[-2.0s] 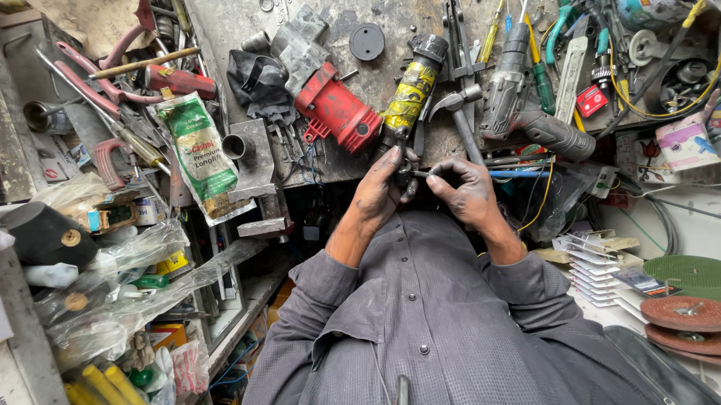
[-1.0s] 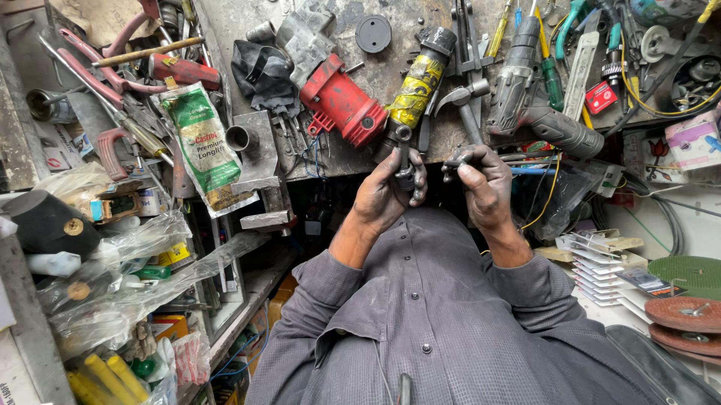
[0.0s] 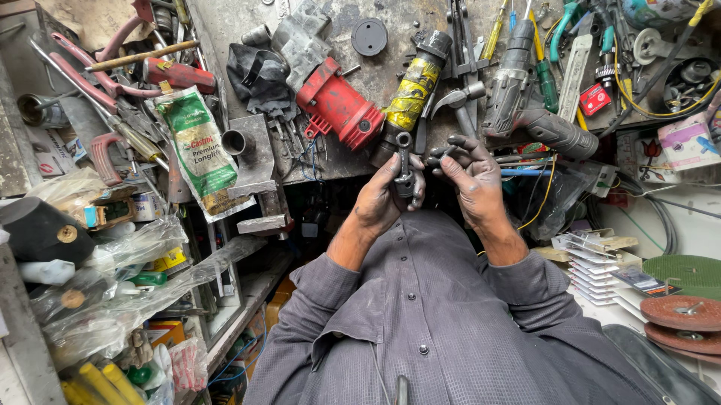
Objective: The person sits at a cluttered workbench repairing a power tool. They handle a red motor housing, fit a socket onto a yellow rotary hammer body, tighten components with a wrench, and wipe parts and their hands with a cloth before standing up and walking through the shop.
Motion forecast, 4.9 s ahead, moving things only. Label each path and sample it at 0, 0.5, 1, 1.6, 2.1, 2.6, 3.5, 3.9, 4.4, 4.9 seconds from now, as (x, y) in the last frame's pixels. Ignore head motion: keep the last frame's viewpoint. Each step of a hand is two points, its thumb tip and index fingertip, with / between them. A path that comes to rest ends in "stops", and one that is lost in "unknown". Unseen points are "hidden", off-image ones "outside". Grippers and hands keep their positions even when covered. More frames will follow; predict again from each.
dark connecting rod: (404, 154) (420, 165) (427, 171) (449, 158) (468, 160) (471, 164) (472, 162) (464, 165) (461, 169) (466, 170)
small metal piston: (404, 186) (410, 196) (411, 194) (414, 185) (408, 191) (403, 189) (411, 181) (421, 183) (429, 183) (434, 187)
left hand: (393, 155)/(419, 166) (409, 161)/(430, 179) (405, 161)/(431, 186) (408, 186)/(426, 166) (395, 198)/(408, 174) (384, 189)/(412, 169) (420, 193)/(401, 171) (426, 197)/(409, 175) (418, 196)/(415, 172) (423, 203)/(420, 175)
right hand: (446, 159)/(450, 140) (459, 141)/(435, 149) (445, 152)/(439, 159) (482, 141)/(468, 151) (503, 144)/(488, 144) (506, 149)/(492, 157) (506, 147)/(490, 160) (496, 151)/(483, 161) (488, 156)/(475, 169) (495, 158)/(478, 170)

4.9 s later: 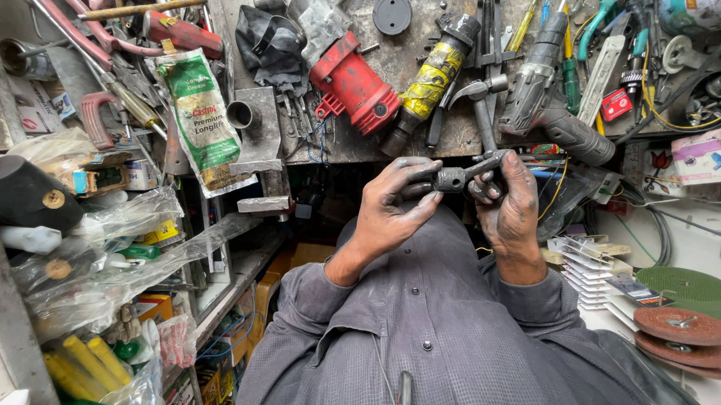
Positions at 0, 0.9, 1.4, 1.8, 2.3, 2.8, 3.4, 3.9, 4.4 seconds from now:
dark connecting rod: (482, 165) (478, 166) (463, 171) (448, 169) (437, 167) (408, 148) (384, 141) (394, 142) (406, 143)
small metal piston: (451, 180) (444, 181) (433, 183) (424, 188) (431, 191) (420, 175) (405, 164) (414, 164) (421, 161)
small steel pin: hidden hidden hidden hidden hidden hidden (443, 155) (433, 158) (426, 169)
left hand: (437, 196)/(438, 166) (441, 196)/(435, 169) (431, 199)/(420, 180) (423, 192)/(430, 169) (428, 186)/(439, 177) (412, 165)/(423, 162) (395, 154)/(404, 147) (404, 155)/(414, 149) (417, 156)/(422, 148)
right hand: (514, 155)/(494, 166) (509, 155)/(491, 166) (488, 163)/(479, 171) (467, 156)/(461, 165) (441, 154)/(438, 155) (460, 144)/(452, 130) (451, 161)/(455, 149) (438, 167)/(442, 155) (426, 179)/(431, 172)

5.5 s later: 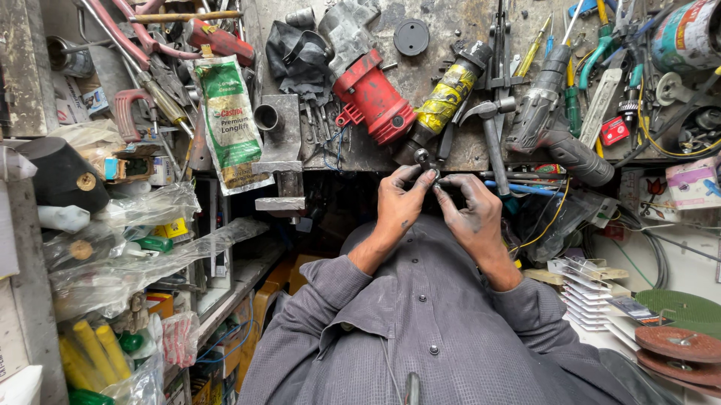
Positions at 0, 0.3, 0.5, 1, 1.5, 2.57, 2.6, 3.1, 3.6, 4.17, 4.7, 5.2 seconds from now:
dark connecting rod: (425, 160) (427, 164) (426, 162) (445, 48) (459, 14) (464, 25) stops
small metal piston: (434, 174) (437, 176) (440, 177) (423, 70) hidden (447, 39) stops
dark grey cloth: (299, 61) (299, 61) (299, 61) (299, 61) (299, 61) (299, 61) (299, 61) (299, 61) (351, 20) (428, 166) (407, 135) (445, 168)
left hand: (432, 173)/(432, 170) (435, 177)/(436, 175) (440, 185)/(441, 176) (438, 86)/(431, 74) (445, 16)/(445, 3) (280, 35)/(274, 19) (280, 32)/(275, 19) (266, 25)/(269, 18) (341, 81)/(344, 76) (434, 138)/(427, 123) (398, 126)/(419, 122) (432, 143)/(446, 168)
right hand: (440, 189)/(447, 180) (442, 188)/(449, 179) (446, 185)/(451, 175) (483, 182)/(486, 173) (516, 200)/(518, 194) (474, 183)/(477, 176) (475, 185)/(478, 178) (471, 188)/(473, 180) (469, 149)/(451, 129) (471, 157)/(408, 139) (480, 178)/(452, 143) (421, 182)/(425, 156)

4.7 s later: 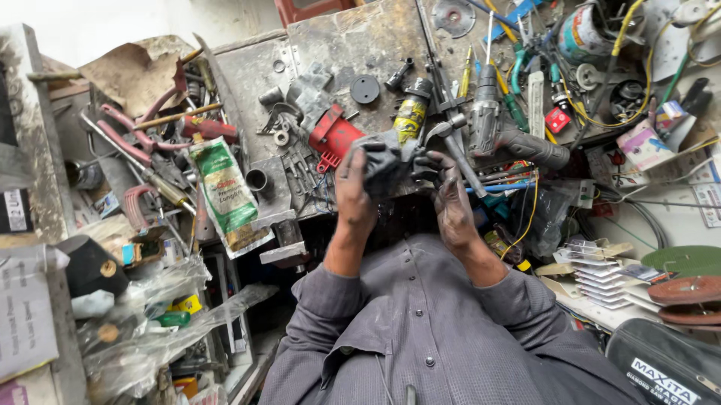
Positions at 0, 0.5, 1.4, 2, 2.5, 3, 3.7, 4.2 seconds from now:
dark grey cloth: (381, 164) (427, 188) (386, 185) (389, 193) (411, 164) (388, 182) (429, 200) (407, 170)
left hand: (367, 154)/(384, 148) (403, 164)/(422, 183) (379, 154)/(392, 159) (368, 158)/(385, 162) (423, 164)/(405, 136) (367, 149)/(385, 161) (395, 160)/(417, 177) (409, 163)/(394, 146)
right hand: (451, 181)/(421, 161) (408, 206)/(405, 182) (416, 223)/(397, 182) (390, 234)/(391, 213) (453, 177)/(410, 154) (440, 181)/(413, 160) (408, 212)/(397, 205) (450, 179)/(416, 141)

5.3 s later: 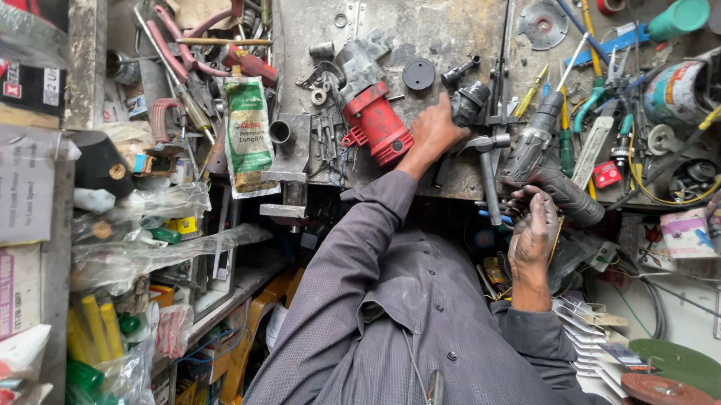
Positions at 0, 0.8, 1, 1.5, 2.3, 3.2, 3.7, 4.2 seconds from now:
dark grey cloth: (522, 219) hidden hidden hidden (448, 227) (457, 198) (497, 229) (610, 254)
yellow rotary hammer barrel: (453, 124) (450, 195) (437, 202) (436, 205) (455, 198) (445, 163) (438, 166) (435, 152)
left hand: (468, 132)/(444, 105) (448, 214)/(441, 179) (440, 213)/(431, 185) (429, 217)/(425, 185) (436, 172)/(465, 183) (428, 153)/(441, 147) (412, 147)/(434, 140) (411, 130)/(434, 132)
right hand: (540, 197)/(528, 189) (425, 226)/(460, 171) (417, 221)/(444, 179) (411, 223)/(445, 180) (434, 220)/(477, 183) (469, 195)/(479, 179) (511, 245)/(530, 254) (616, 225)/(633, 231)

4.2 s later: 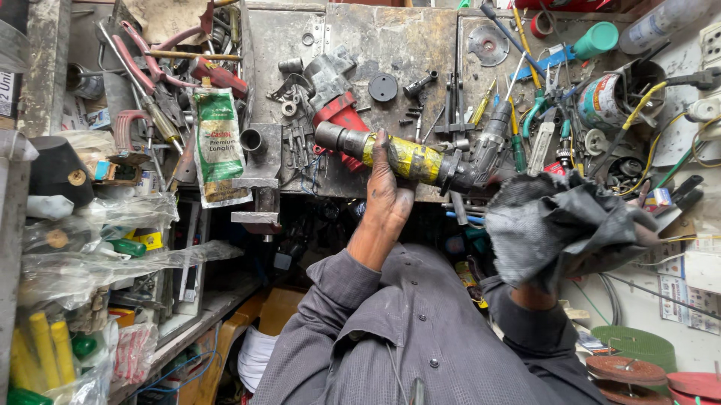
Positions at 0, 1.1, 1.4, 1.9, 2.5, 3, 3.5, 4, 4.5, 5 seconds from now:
dark grey cloth: (558, 231) (441, 169) (423, 183) (455, 167) (464, 148) stops
yellow rotary hammer barrel: (401, 156) (386, 158) (375, 152) (354, 150) (353, 159) (372, 178) (344, 202) (277, 171) (282, 179) (292, 180)
grooved metal striker cylinder: hidden hidden hidden hidden hidden hidden hidden (397, 173) (417, 191) (420, 201)
left hand: (378, 137)/(399, 139) (378, 140)/(385, 140) (380, 144)/(379, 134) (339, 133)/(355, 126) (373, 162)/(351, 134) (404, 190)/(379, 153) (376, 209)/(345, 166) (268, 162)/(259, 137) (276, 170)/(268, 150) (286, 171)/(279, 152)
right hand: (562, 210)/(577, 216) (446, 172)/(451, 157) (445, 150)/(436, 146) (478, 141)/(467, 144) (418, 158)/(393, 158) (403, 157)/(375, 157) (373, 154)/(355, 160) (413, 164)/(392, 153) (421, 201)/(421, 162) (422, 222)/(424, 165)

